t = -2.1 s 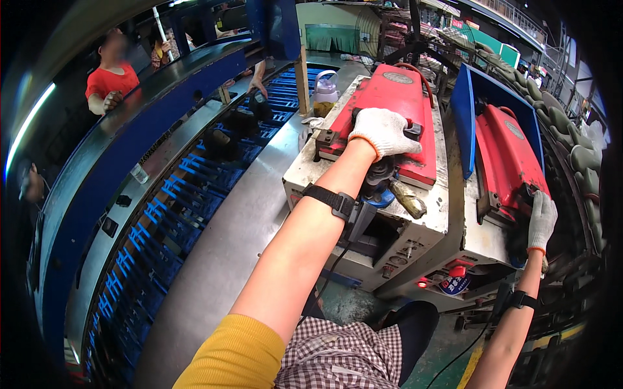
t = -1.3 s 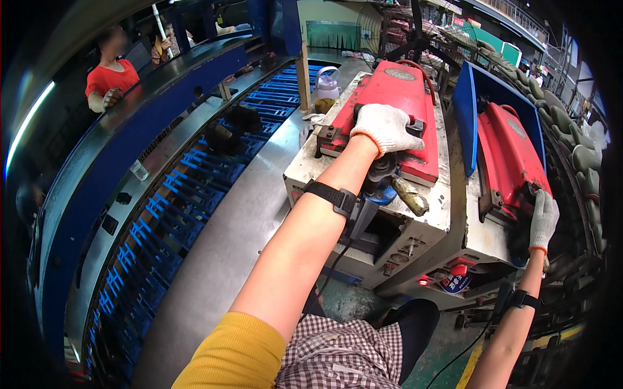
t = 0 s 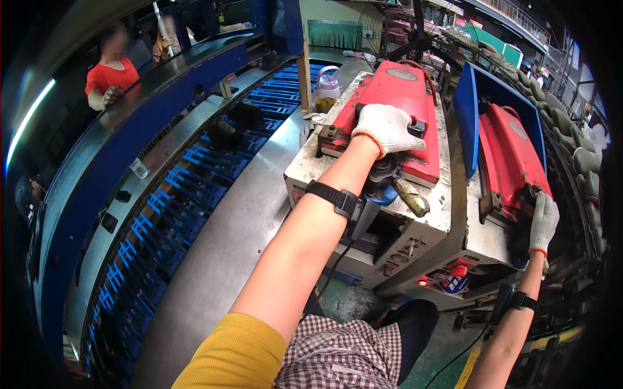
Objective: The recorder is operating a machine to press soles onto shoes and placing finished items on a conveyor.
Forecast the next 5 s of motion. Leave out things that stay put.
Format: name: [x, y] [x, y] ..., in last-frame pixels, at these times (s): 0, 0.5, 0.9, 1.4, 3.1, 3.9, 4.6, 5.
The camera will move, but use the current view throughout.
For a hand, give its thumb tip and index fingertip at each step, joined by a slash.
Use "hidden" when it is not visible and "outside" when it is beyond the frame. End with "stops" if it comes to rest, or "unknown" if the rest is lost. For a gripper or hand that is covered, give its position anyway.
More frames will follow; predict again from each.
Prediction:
red press lid with black handle: [392, 113] [392, 113] [392, 113] [392, 113] [392, 113] [392, 113] [402, 113] [411, 57]
cam latch with tape-wrapped lever: [395, 183] [395, 183] [395, 183] [395, 183] [395, 183] [395, 183] [364, 174] [352, 177]
right hand: [541, 197]/[541, 194] [541, 198]/[542, 194] [540, 198]/[541, 194] [540, 198]/[541, 194] [541, 198]/[542, 194] [486, 186]/[485, 172] [337, 202]/[338, 181] [376, 130]/[386, 107]

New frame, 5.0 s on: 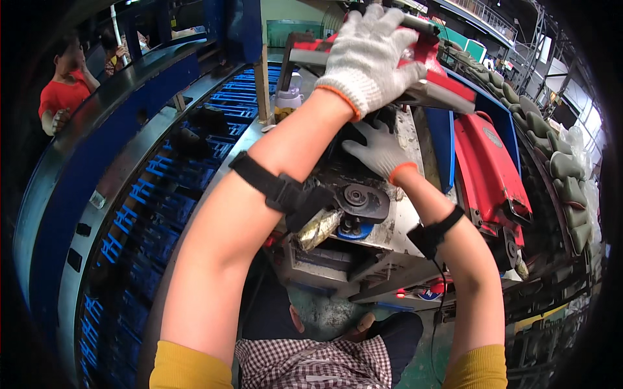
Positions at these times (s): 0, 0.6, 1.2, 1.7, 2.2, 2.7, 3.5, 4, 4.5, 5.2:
red press lid with black handle: [389, 66] [390, 52] [390, 52] [390, 52] [390, 52] [390, 52] [390, 52] [406, 60] [373, 125] [366, 126]
cam latch with tape-wrapped lever: [341, 214] [341, 214] [341, 214] [341, 214] [341, 214] [341, 214] [341, 214] [341, 214] [335, 213] [374, 217]
black shoe on green last: [358, 134] [326, 132] [176, 172] [165, 180] stops
black shoe on green last: hidden hidden [106, 269] [106, 269] [99, 275] [150, 238] [365, 113] [366, 124] hidden hidden
left hand: [420, 71]/[413, 33] [303, 120]/[335, 127] [178, 158]/[171, 159] [137, 199]/[114, 202] [104, 256]/[102, 289] [130, 255]/[145, 224] [342, 54]/outside [421, 6]/outside [422, 122]/[393, 125] [400, 173]/[374, 163]
right hand: [347, 147]/[357, 120] [363, 133]/[360, 113] [406, 212]/[408, 192] [419, 211]/[418, 194] [411, 211]/[409, 193] [337, 223]/[324, 190] [354, 122]/[369, 113] [355, 133]/[367, 121] [323, 255]/[304, 240] [417, 236]/[388, 226]

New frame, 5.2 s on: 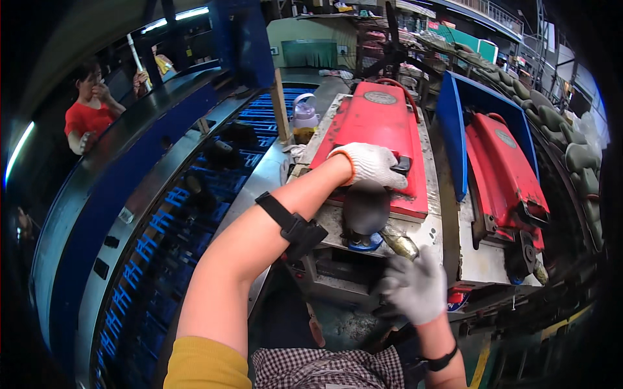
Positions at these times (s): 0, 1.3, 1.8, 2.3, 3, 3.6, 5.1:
red press lid with black handle: [506, 175] [532, 158] [560, 132] [519, 114] stops
black shoe on green last: hidden hidden [505, 183] [496, 239] [332, 315] [302, 308] [175, 205]
left hand: [405, 185]/[381, 177] [537, 203]/[547, 181] [556, 128]/[560, 113] [494, 129]/[467, 91] [321, 320]/[326, 260] [235, 253]/[267, 237] [188, 205]/[170, 207]
right hand: [425, 247]/[396, 239] [538, 234]/[540, 226] [508, 190]/[513, 177] [538, 265]/[522, 240] [389, 319]/[356, 312] [345, 322]/[321, 317] [419, 292]/[415, 265]

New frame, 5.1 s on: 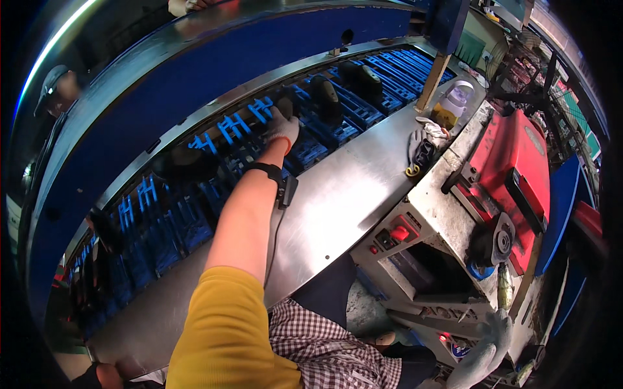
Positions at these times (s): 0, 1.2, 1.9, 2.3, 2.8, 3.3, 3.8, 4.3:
black shoe on green last: [185, 163] [185, 163] [185, 163] [185, 163] [192, 155] [189, 154] [187, 155] [201, 163]
left hand: [297, 116]/[272, 107] [249, 249]/[238, 229] [249, 250]/[238, 232] [240, 229]/[224, 208] [198, 139]/[188, 172] [211, 140]/[191, 175] [212, 133]/[190, 172] [211, 148]/[207, 163]
right hand: [497, 342]/[503, 316] [507, 265]/[509, 246] [506, 260]/[506, 238] [507, 261]/[509, 240] [511, 269]/[513, 247] [514, 267]/[517, 248] [516, 267]/[519, 243] [512, 270]/[517, 246]

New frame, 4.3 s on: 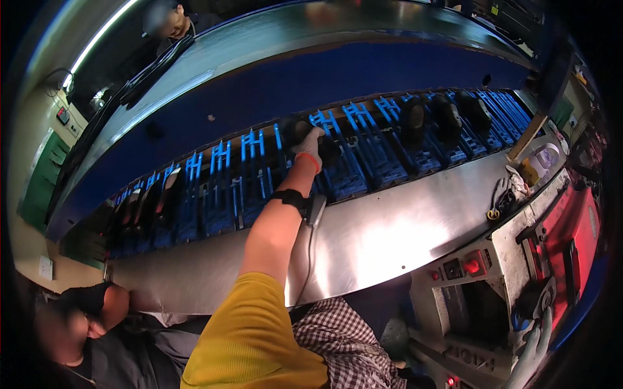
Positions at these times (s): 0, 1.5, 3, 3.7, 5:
black shoe on green last: [307, 139] outside hidden hidden hidden
left hand: [321, 129]/[309, 141] [433, 383]/[473, 317] unknown
right hand: [538, 329]/[548, 311] [500, 382]/[521, 349] unknown

